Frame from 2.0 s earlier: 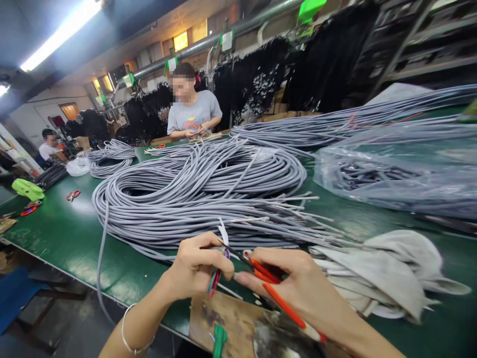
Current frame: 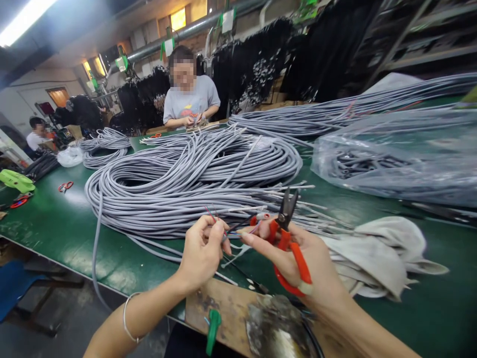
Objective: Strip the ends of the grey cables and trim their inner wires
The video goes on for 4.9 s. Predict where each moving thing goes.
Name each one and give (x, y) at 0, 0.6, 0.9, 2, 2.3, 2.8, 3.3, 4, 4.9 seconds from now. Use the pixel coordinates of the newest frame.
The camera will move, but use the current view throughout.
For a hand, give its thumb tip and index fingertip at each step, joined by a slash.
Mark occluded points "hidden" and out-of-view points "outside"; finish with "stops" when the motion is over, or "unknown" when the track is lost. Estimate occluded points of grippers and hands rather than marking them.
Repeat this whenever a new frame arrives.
red-handled scissors: (285, 239) (287, 237) (276, 240) (268, 253) (257, 254) (261, 262) (261, 267) (436, 242) (310, 263)
grey cable: (221, 237) (230, 242) (225, 243) (215, 231) (216, 235) (216, 241) (219, 240) (205, 282) (101, 262)
left hand: (227, 218)/(228, 231) (246, 242)/(241, 243) (233, 250)/(225, 254) (208, 236)/(228, 251) (211, 239)/(231, 255) (229, 247)/(224, 267) (230, 243)/(214, 223) (218, 290)/(208, 277) (184, 260)/(185, 260)
right hand: (239, 232)/(262, 241) (242, 232)/(261, 238) (241, 238)/(250, 241) (240, 237)/(268, 257) (233, 244)/(252, 254) (241, 248)/(252, 257) (229, 249)/(271, 274) (329, 199)/(334, 241) (256, 257)/(258, 260)

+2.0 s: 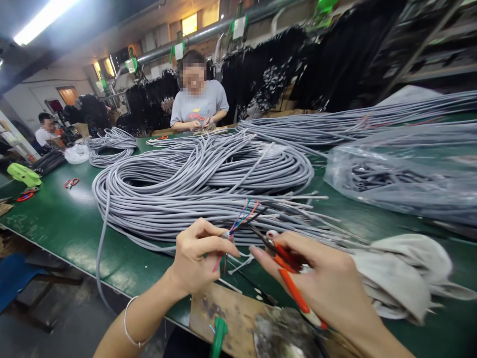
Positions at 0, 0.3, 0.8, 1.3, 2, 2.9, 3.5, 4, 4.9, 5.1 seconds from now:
red-handled scissors: (285, 264) (272, 263) (275, 272) (278, 279) outside (322, 276) stops
grey cable: (227, 237) (228, 240) (229, 247) (234, 246) (218, 291) (106, 259) stops
grey cable: hidden hidden hidden hidden hidden (201, 271) (224, 236) (216, 234) (204, 239) (205, 240)
thin dark pick tool: hidden hidden hidden hidden hidden hidden (255, 266) (254, 220) (244, 263) (245, 265)
left hand: (218, 241)/(240, 258) (222, 245)/(242, 262) (242, 254)/(235, 274) (246, 250)/(225, 228) (234, 298)/(219, 284) (189, 263)/(190, 264) (215, 234)/(221, 239) (211, 237)/(218, 235) stops
right hand: (252, 244)/(282, 267) (245, 251)/(264, 263) (253, 256)/(263, 266) (241, 256)/(285, 285) (356, 210)/(358, 255) (265, 266)/(266, 269) (254, 266)/(252, 276) (219, 215)/(226, 232) (224, 247)/(221, 262) (224, 247)/(220, 261)

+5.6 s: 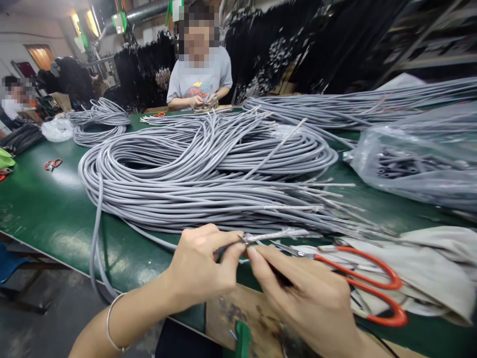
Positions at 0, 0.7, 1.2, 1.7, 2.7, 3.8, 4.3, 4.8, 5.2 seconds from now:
grey cable: (235, 240) (230, 234) (238, 240) (218, 232) (222, 231) (228, 232) (231, 229) (237, 237) (226, 226)
thin dark pick tool: (277, 272) (285, 272) (285, 269) (279, 265) (273, 298) (279, 325) (279, 265) (284, 272) (283, 267)
left hand: (240, 241)/(247, 238) (235, 235)/(236, 231) (239, 242)/(246, 241) (230, 230)/(233, 234) (226, 228)/(230, 235) (230, 230)/(233, 233) (231, 230)/(232, 231) (234, 237)/(236, 237) (223, 226)/(226, 229)
right hand: (251, 251)/(242, 265) (259, 250)/(254, 262) (261, 246)/(254, 259) (261, 244)/(256, 266) (250, 279)/(248, 301) (258, 282)/(251, 302) (258, 242)/(254, 264) (257, 253)/(255, 280) (262, 247)/(255, 266)

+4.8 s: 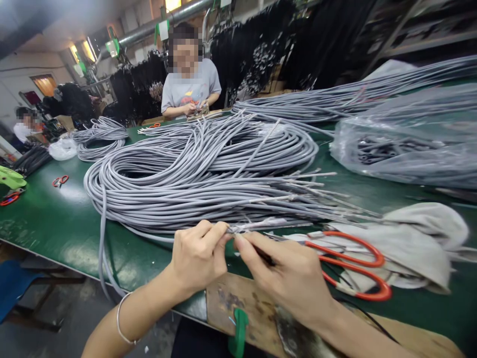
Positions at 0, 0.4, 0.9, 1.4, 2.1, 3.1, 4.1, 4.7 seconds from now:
grey cable: (227, 231) (217, 222) (224, 226) (225, 228) (235, 234) (221, 222) stops
thin dark pick tool: (262, 255) (262, 251) (262, 246) (257, 262) (261, 242) (267, 250) (263, 266) (268, 246)
left hand: (223, 230)/(227, 232) (213, 222)/(218, 225) (223, 227)/(222, 226) (221, 227)/(229, 232) (227, 241)/(230, 245) (220, 223)/(223, 223) (218, 218)/(221, 221) (225, 223)/(226, 226)
right hand: (239, 240)/(242, 265) (242, 235)/(242, 254) (241, 227)/(246, 250) (238, 245)/(238, 264) (234, 234)/(232, 250) (245, 232)/(250, 259) (238, 251)/(246, 278) (244, 227)/(255, 257)

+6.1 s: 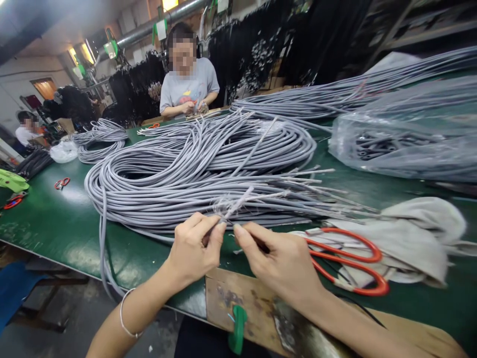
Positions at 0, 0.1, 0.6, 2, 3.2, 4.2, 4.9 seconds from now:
grey cable: (219, 223) (226, 226) (214, 215) (221, 228) (209, 220) (218, 229) (214, 224)
thin dark pick tool: (259, 243) (258, 242) (248, 267) (264, 218) (240, 271) (252, 228) (251, 237)
left hand: (225, 224)/(228, 225) (227, 227)/(231, 230) (209, 216)/(217, 224) (231, 233)/(231, 232) (228, 231)/(224, 218) (230, 241)/(225, 214) (225, 235)/(223, 221)
right hand: (238, 226)/(249, 254) (238, 224)/(246, 250) (227, 258)/(227, 274) (242, 218)/(240, 228) (228, 257)/(224, 268) (224, 230)/(221, 236) (223, 234)/(218, 237)

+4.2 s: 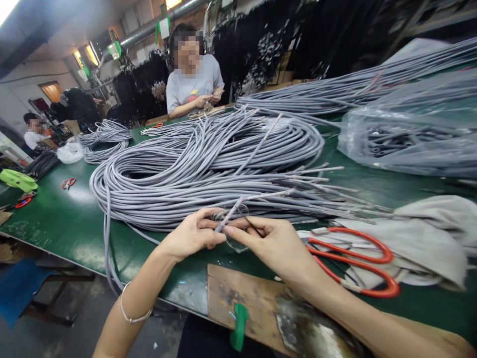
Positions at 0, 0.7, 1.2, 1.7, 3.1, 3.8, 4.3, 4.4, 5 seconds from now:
grey cable: (220, 228) (216, 223) (217, 225) (223, 230) (223, 232) (223, 231) (227, 232) stops
thin dark pick tool: (254, 228) (252, 236) (269, 225) (260, 226) (275, 221) (304, 241) hidden hidden hidden
left hand: (231, 240)/(227, 213) (226, 234)/(225, 220) (222, 236)/(215, 222) (229, 235)/(226, 248) (229, 215)/(220, 228) (213, 218)/(210, 227) (224, 232)/(228, 237) stops
right hand: (225, 229)/(223, 235) (223, 233)/(219, 236) (228, 227)/(233, 220) (222, 228)/(226, 234) (243, 216)/(246, 228) (265, 220)/(257, 229) (285, 225)/(273, 230) (270, 231)/(260, 238) (268, 236)/(255, 243)

